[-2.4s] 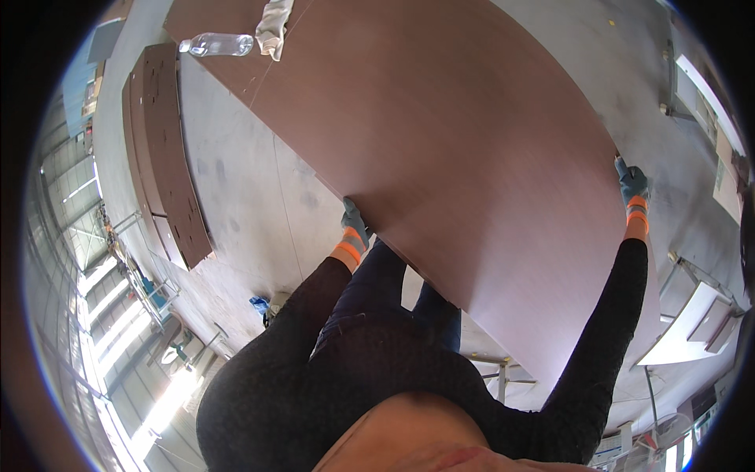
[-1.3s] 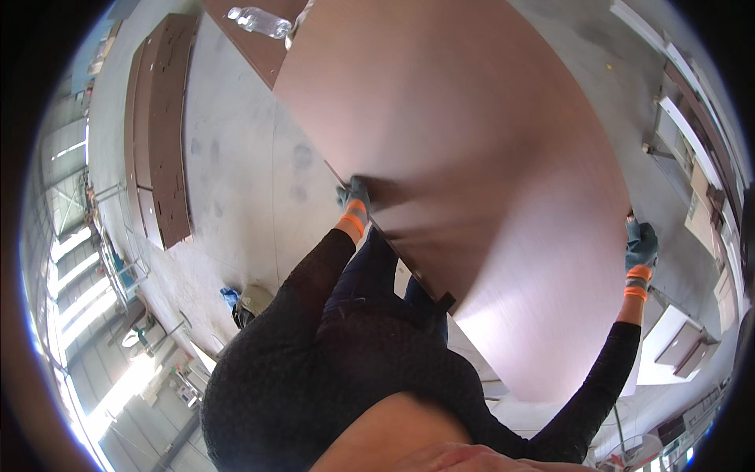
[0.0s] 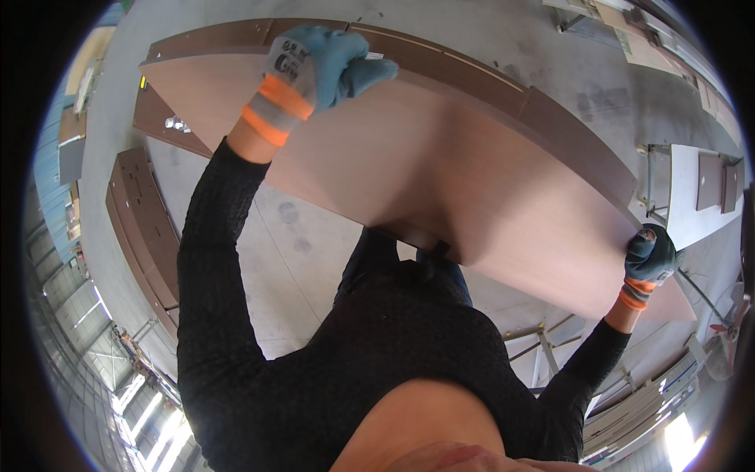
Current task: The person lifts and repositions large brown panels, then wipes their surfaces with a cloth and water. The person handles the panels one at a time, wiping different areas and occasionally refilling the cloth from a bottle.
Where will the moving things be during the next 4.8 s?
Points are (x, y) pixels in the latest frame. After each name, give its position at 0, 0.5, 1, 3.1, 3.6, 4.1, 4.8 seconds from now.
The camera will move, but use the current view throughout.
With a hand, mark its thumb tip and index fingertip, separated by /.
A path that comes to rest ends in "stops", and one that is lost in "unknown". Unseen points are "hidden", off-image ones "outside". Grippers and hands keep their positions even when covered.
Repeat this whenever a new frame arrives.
large brown panel: (442, 165) (410, 257) (354, 361) (501, 72) (468, 73) (492, 131) (441, 203)
left hand: (380, 71)/(340, 66) (333, 230)/(270, 191) (276, 383)/(211, 321) outside outside outside (392, 79)/(323, 53)
right hand: (646, 227)/(644, 229) (623, 347)/(626, 330) (587, 446)/(605, 408) (473, 222)/(489, 204) (580, 292)/(591, 300) (354, 284)/(350, 262) (610, 182)/(662, 174)

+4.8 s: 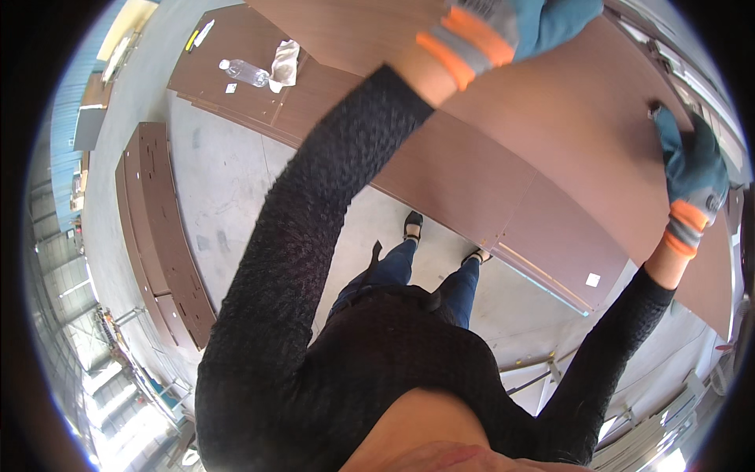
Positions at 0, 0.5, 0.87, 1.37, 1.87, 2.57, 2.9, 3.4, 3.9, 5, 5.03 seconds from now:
large brown panel: (554, 118) (490, 103) (463, 209) (455, 202) (457, 205) (471, 212) (466, 187) (443, 164) (450, 162) (461, 182) (461, 182)
left hand: outside (308, 49)/(363, 59) (314, 217)/(329, 203) (338, 240)/(363, 235) (386, 261)/(388, 251) (387, 253)/(388, 248) (362, 224)/(383, 219) (349, 208)/(361, 222) (280, 98)/(271, 111) (328, 130)/(319, 126) (326, 136)/(314, 128)
right hand: (662, 118)/(690, 113) (639, 227)/(667, 230) (484, 333)/(492, 336) (432, 315)/(441, 307) (502, 346)/(503, 334) (537, 326)/(525, 310) (538, 314)/(526, 298) (527, 296)/(508, 300) (460, 227)/(462, 230) (369, 100)/(381, 82) (366, 101)/(379, 80)

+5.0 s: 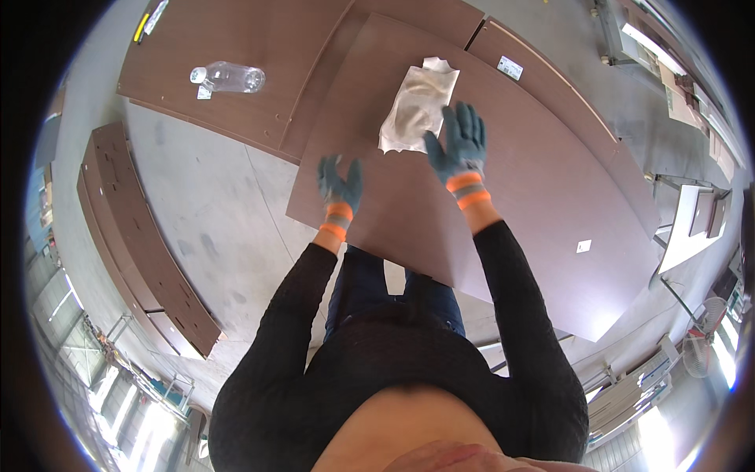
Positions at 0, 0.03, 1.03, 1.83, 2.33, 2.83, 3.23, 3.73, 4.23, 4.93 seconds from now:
beige cloth: (418, 106) (418, 106) (334, 109) (311, 187) (355, 152) (340, 180) (343, 193) (344, 192) (395, 153) (422, 168)
clear plastic bottle: (230, 78) (230, 78) (230, 78) (230, 78) (230, 78) (230, 78) (230, 78) (230, 78) (279, 110) (366, 214)
left hand: (364, 159)/(346, 149) (360, 165)/(340, 152) (313, 188)/(307, 184) (267, 192)/(278, 187) (279, 206)/(298, 203) (284, 191)/(282, 189) (266, 185)/(263, 183) (260, 90)/(205, 95) (297, 110)/(300, 105) (386, 206)/(387, 216)
right hand: (429, 133)/(446, 109) (422, 131)/(440, 104) (328, 115)/(327, 90) (313, 212)/(307, 187) (353, 162)/(359, 137) (340, 147)/(334, 130) (345, 223)/(340, 211) (336, 216)/(332, 185) (419, 147)/(402, 139) (418, 187)/(437, 160)

